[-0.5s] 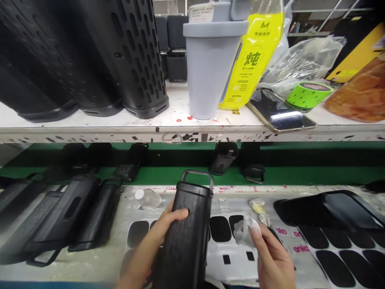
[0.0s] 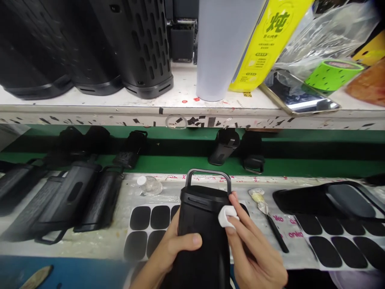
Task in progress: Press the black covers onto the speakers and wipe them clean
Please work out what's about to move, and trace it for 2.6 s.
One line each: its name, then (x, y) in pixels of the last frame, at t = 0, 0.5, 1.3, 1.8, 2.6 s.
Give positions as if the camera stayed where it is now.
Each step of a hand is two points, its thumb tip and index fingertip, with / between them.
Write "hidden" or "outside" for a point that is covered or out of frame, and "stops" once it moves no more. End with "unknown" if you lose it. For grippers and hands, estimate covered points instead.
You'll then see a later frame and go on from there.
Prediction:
black speaker with carry handle: (203, 239) (203, 244) (204, 247) (208, 249) (201, 240)
white wiping cloth: (227, 216) (236, 217) (233, 213) (254, 216) (250, 221)
left hand: (204, 239)/(203, 203) (202, 245)/(203, 205) (191, 246)/(202, 214) (194, 249)/(202, 215) (204, 252)/(191, 200)
right hand: (227, 226)/(225, 216) (235, 220)/(227, 212) (230, 213)/(228, 194) (259, 204)/(255, 200) (209, 271)/(217, 215)

